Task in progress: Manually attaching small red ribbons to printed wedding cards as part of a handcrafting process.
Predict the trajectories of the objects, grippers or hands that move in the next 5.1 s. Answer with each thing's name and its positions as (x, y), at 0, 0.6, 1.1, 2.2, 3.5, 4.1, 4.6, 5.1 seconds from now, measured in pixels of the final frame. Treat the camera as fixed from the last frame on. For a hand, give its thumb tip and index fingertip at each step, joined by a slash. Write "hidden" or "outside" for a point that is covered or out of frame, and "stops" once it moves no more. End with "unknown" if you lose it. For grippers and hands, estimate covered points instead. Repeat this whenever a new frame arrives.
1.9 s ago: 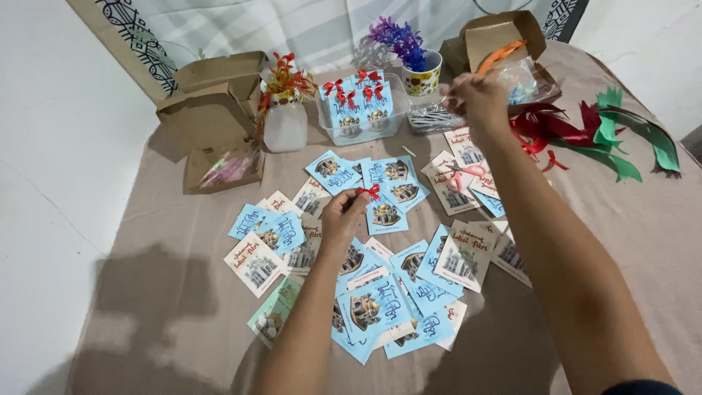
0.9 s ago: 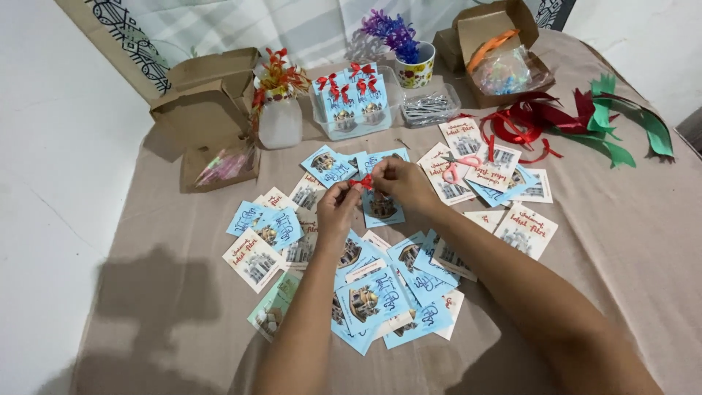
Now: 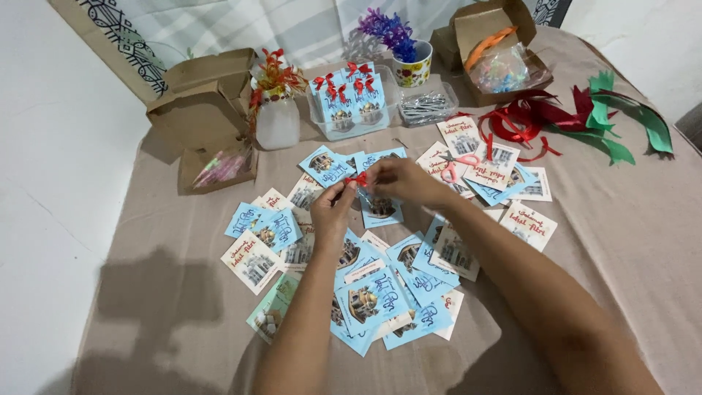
right hand: (370, 196)/(365, 185) (401, 143)/(405, 142) (427, 101)/(426, 100) (358, 189)/(361, 193) (358, 183)/(357, 183) (360, 184)/(357, 184) (360, 185)/(357, 184) (359, 193)/(357, 193)

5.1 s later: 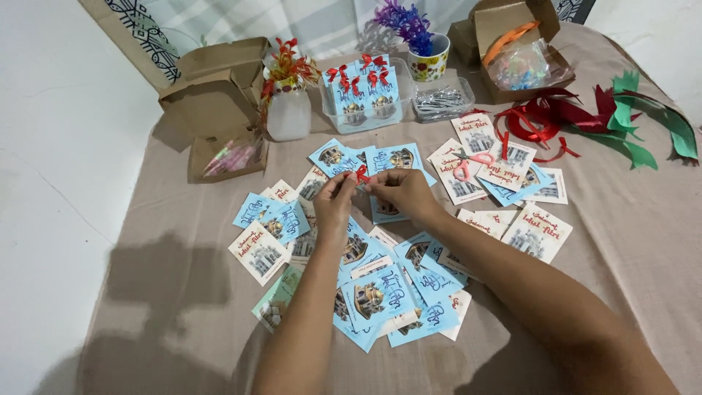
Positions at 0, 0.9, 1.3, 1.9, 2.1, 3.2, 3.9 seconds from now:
silver twist tie: (366, 183) (367, 173) (367, 168) hidden hidden hidden hidden
right hand: (370, 188)/(368, 188) (364, 188)/(363, 186) (371, 169)/(374, 184) (375, 177)/(374, 175) (374, 178)/(374, 174) stops

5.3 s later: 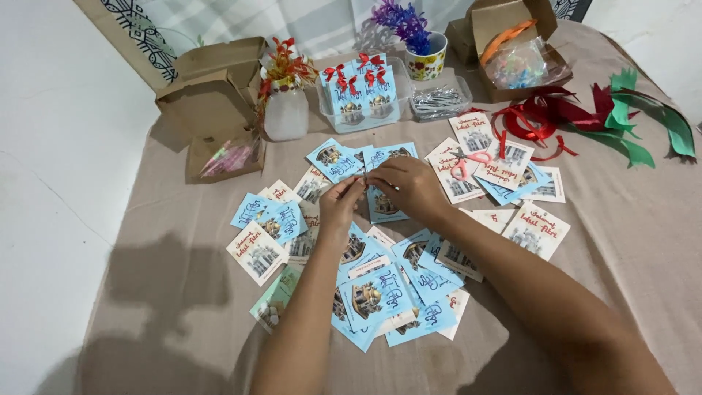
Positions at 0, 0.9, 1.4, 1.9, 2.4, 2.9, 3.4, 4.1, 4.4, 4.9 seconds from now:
right hand: (368, 179)/(365, 173) (377, 179)/(375, 182) (372, 179)/(371, 177) (374, 185)/(370, 182) (373, 184)/(371, 182) (370, 185)/(369, 180) (370, 183)/(369, 178) (372, 182)/(369, 178) (372, 179)/(371, 178) (378, 190)/(378, 197)

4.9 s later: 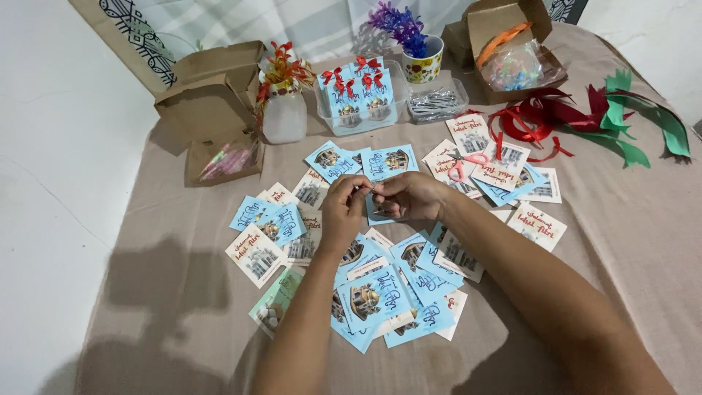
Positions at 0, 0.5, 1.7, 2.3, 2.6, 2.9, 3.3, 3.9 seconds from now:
silver twist tie: (371, 188) (362, 179) (372, 174) (370, 172) (369, 172) (368, 171) (375, 178) (371, 172)
left hand: (366, 183)/(370, 186) (356, 181)/(362, 183) (361, 182)/(364, 181) (352, 175)/(362, 174) (363, 179)/(365, 179) (361, 181)/(364, 182) (369, 185)/(371, 189) (370, 187)/(372, 192)
right hand: (376, 191)/(376, 198) (366, 182)/(366, 176) (378, 171)/(376, 170) (375, 171)/(373, 171) (375, 169)/(371, 171) (373, 170)/(373, 164) (381, 169)/(377, 176) (373, 172)/(372, 159)

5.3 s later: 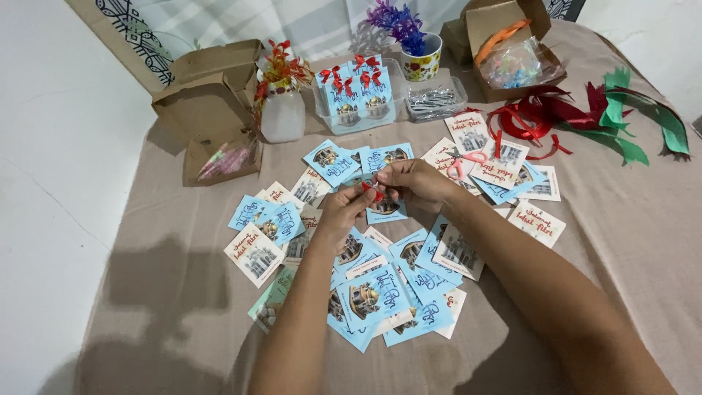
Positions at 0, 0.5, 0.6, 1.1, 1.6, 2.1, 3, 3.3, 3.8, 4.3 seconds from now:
small red ribbon bow: (372, 191) (368, 186) (368, 186) (360, 180) stops
left hand: (376, 189)/(377, 193) (372, 184)/(376, 190) (373, 183)/(375, 189) (360, 178)/(361, 179) (348, 170)/(360, 177) (355, 178)/(357, 178) (353, 178)/(355, 183) (359, 177)/(360, 180) (362, 179)/(362, 181) (369, 183)/(368, 179)
right hand: (378, 175)/(376, 181) (380, 164)/(375, 173) (381, 160)/(373, 171) (363, 197)/(365, 171) (372, 180)/(371, 181) (373, 171)/(370, 168) (366, 183)/(366, 179) (367, 178)/(365, 170) (370, 184)/(367, 177) (376, 177)/(372, 182)

